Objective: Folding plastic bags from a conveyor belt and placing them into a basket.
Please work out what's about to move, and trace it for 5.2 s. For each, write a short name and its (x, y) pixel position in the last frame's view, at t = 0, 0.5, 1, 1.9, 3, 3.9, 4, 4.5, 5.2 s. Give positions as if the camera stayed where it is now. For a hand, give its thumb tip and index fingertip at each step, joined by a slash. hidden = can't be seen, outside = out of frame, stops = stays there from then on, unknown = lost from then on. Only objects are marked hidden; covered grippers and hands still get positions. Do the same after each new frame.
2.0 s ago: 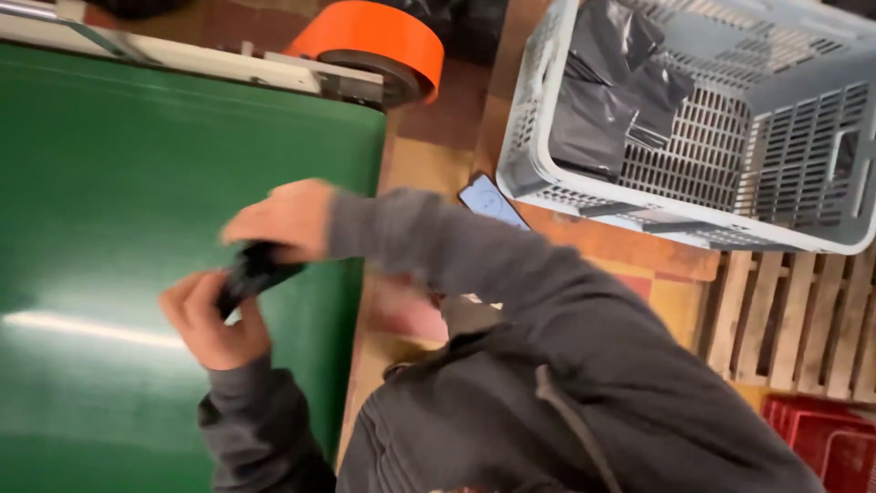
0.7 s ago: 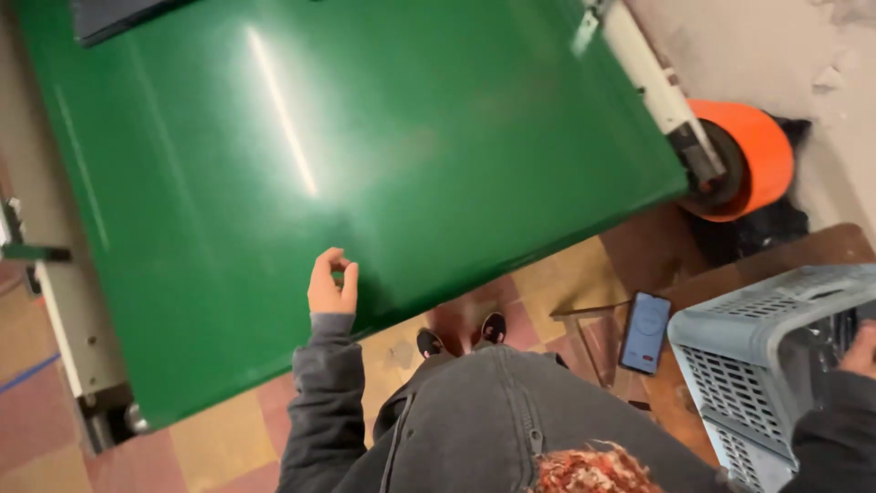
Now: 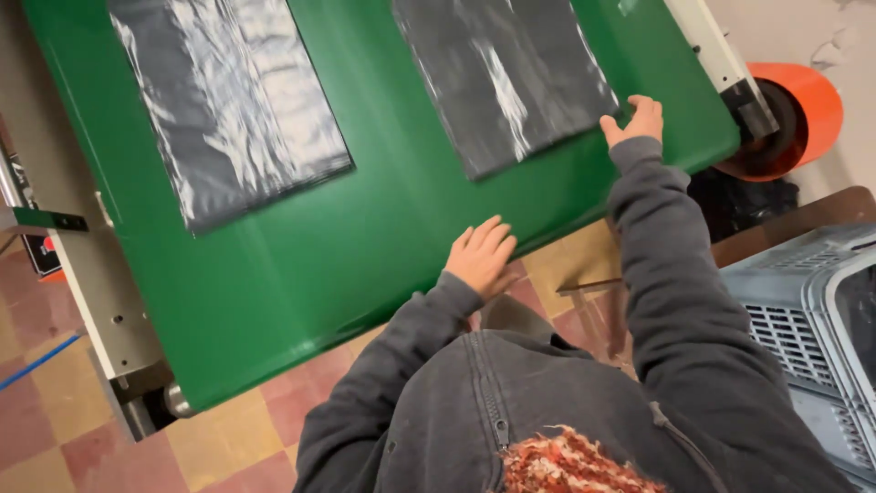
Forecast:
black plastic bag: (504, 71) (495, 66) (496, 132) (473, 81) (506, 117) (509, 94) stops
black plastic bag: (230, 99) (230, 99) (230, 99) (230, 99) (230, 99) (234, 106) (241, 96) (300, 137) (368, 189)
left hand: (514, 276)/(512, 240) (535, 240)/(510, 185) (471, 276)/(471, 261) (464, 62)/(444, 53) (488, 157)/(491, 153) (322, 219)/(276, 183) (322, 207)/(288, 176) (296, 278)/(293, 264) (242, 131)/(235, 132)
right hand: (604, 118)/(631, 96) (592, 127)/(617, 117) (668, 205)/(642, 184) (481, 17)/outside (511, 198)/(490, 183) (351, 144)/(334, 137) (340, 127)/(322, 121) (386, 225)/(373, 217) (348, 95)/(342, 59)

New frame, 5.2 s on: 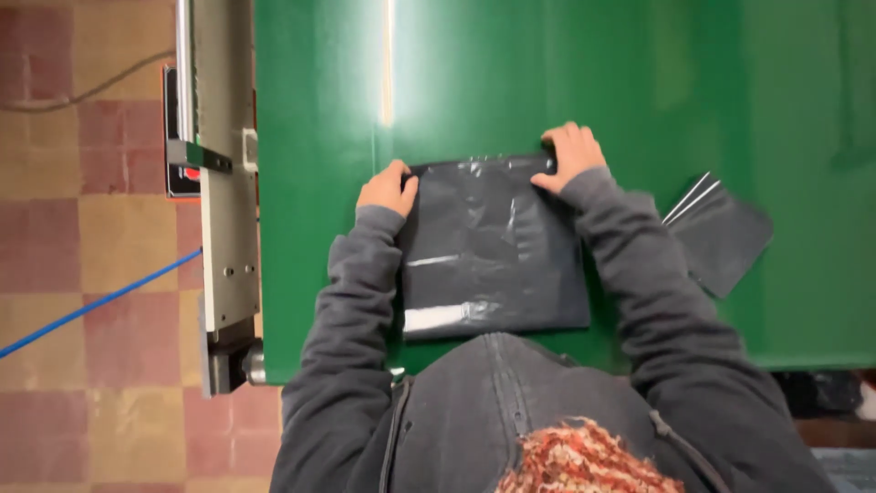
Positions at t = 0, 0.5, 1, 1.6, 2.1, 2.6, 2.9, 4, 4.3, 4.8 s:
black plastic bag: (490, 246) (479, 260) (491, 305) (531, 273) (535, 284) (741, 254) (720, 210) outside outside outside
left hand: (415, 178)/(405, 174) (370, 236)/(429, 227) (441, 374)/(439, 355) (494, 246)/(497, 255) (519, 257)/(505, 242) (713, 202)/(698, 188) (703, 168)/(677, 164) (825, 365)/(851, 347) (718, 329)/(727, 311) (586, 295)/(576, 276)
right hand: (535, 177)/(547, 140) (547, 242)/(536, 235) (556, 330)/(550, 319) (558, 309)/(553, 299) (547, 291)/(550, 293) (778, 248)/(823, 233) (744, 204)/(778, 183) outside outside outside

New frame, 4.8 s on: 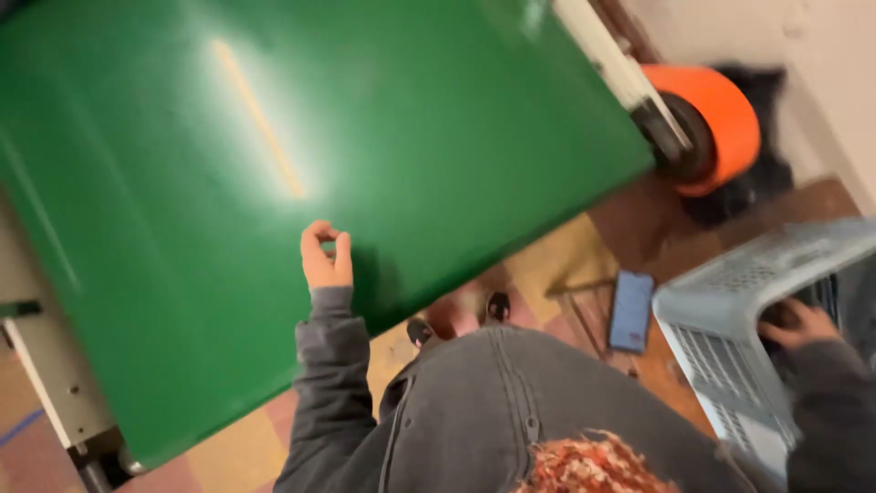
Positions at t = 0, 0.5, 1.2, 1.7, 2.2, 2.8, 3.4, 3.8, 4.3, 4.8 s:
black plastic bag: (801, 312) (780, 303) (780, 303) hidden hidden hidden hidden hidden hidden hidden
black plastic bag: hidden (378, 25) (452, 78) (441, 68) (411, 112) (398, 89) (403, 105) (417, 124) (449, 139) (434, 114)
black plastic bag: hidden (176, 122) (176, 122) (176, 122) (176, 122) (176, 122) (176, 122) (176, 122) (176, 122) (160, 150)
left hand: (341, 241)/(324, 229) (376, 273)/(364, 263) (482, 251)/(464, 202) (443, 208)/(438, 205) (340, 117)/(341, 123) (340, 82)/(317, 75) (321, 139)/(333, 133) (401, 212)/(395, 210) (421, 143)/(412, 149) (301, 225)/(245, 202)
right hand: (777, 329)/(751, 317) (519, 168)/(525, 150) (553, 122)/(594, 102) (560, 113)/(556, 90) (498, 59)/(480, 59) (420, 41)/(420, 14) (477, 105)/(465, 100) (429, 194)/(403, 167) (485, 149)/(472, 147) (341, 203)/(330, 185)

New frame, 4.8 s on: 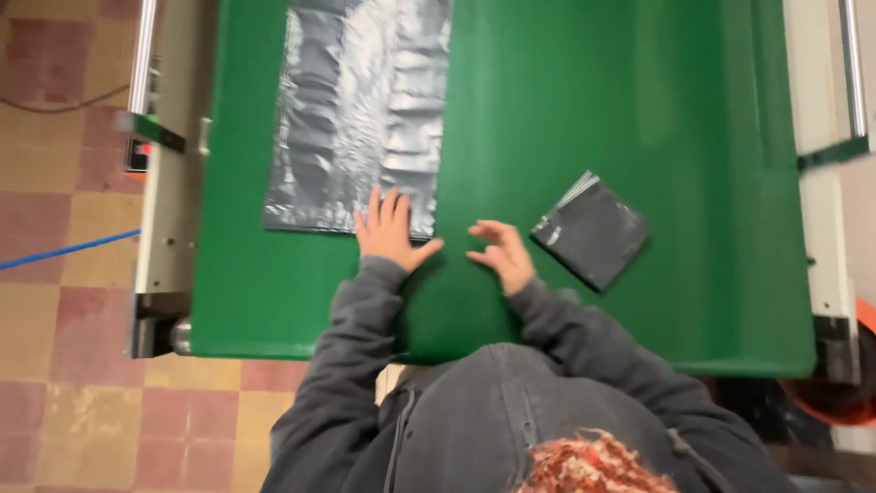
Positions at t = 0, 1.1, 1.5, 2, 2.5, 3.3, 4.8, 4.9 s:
black plastic bag: (359, 110) (451, 197) (456, 203) (439, 201) (436, 206) (473, 247) (768, 398) outside
left hand: (438, 243)/(403, 196) (378, 136)/(373, 133) (385, 119)/(373, 120) (345, 144)/(402, 154) (379, 257)/(377, 231) (443, 231)/(428, 218) (800, 367)/(844, 361) (749, 334)/(782, 318)
right hand: (491, 248)/(486, 223) (508, 141)/(511, 131) (483, 123)/(495, 97) (490, 161)/(484, 152) (490, 231)/(484, 219) (486, 272)/(486, 274) (809, 440)/(841, 432) outside

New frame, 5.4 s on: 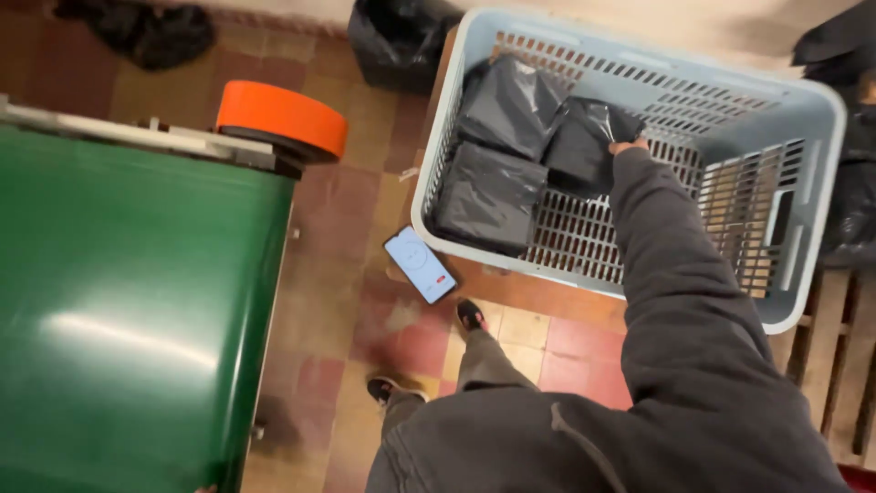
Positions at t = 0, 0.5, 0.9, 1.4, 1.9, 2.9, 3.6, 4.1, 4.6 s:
black plastic bag: (591, 145) (467, 112) hidden hidden hidden hidden hidden hidden hidden
black plastic bag: hidden hidden outside outside outside outside (35, 375) (51, 402) (120, 381)
left hand: (192, 462)/(170, 469) (200, 473)/(180, 479) outside outside (277, 417)/(238, 410) outside (42, 394)/(23, 407) (85, 436)/(117, 373) (212, 404)/(208, 405)
right hand: (609, 146)/(623, 135) (512, 116)/(514, 98) (241, 353)/(226, 340) (215, 324)/(202, 307) (281, 246)/(287, 196) (251, 254)/(272, 273) (106, 257)/(73, 229) (157, 294)/(138, 306) (223, 393)/(174, 394)

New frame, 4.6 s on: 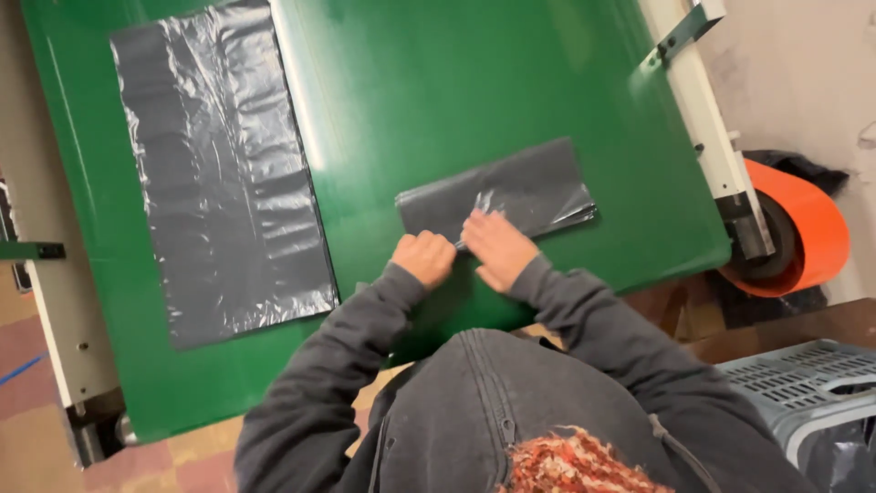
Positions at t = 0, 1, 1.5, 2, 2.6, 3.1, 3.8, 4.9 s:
black plastic bag: (498, 196) (546, 194) stops
black plastic bag: (222, 175) (222, 175) (201, 198) (283, 223) (332, 191) (305, 179) (302, 204) (511, 212)
left hand: (440, 255)/(438, 252) (429, 236)/(402, 220) (289, 303)/(281, 294) (221, 348)/(225, 335) (238, 145)/(232, 147) (219, 160)/(266, 166) (270, 270)/(270, 264) (476, 197)/(464, 193)
right hand: (489, 269)/(473, 232) (505, 257)/(511, 243) (305, 313)/(273, 281) (399, 289)/(401, 279) (344, 122)/(344, 99) (310, 125)/(299, 116) (300, 264)/(271, 231) (527, 226)/(569, 207)

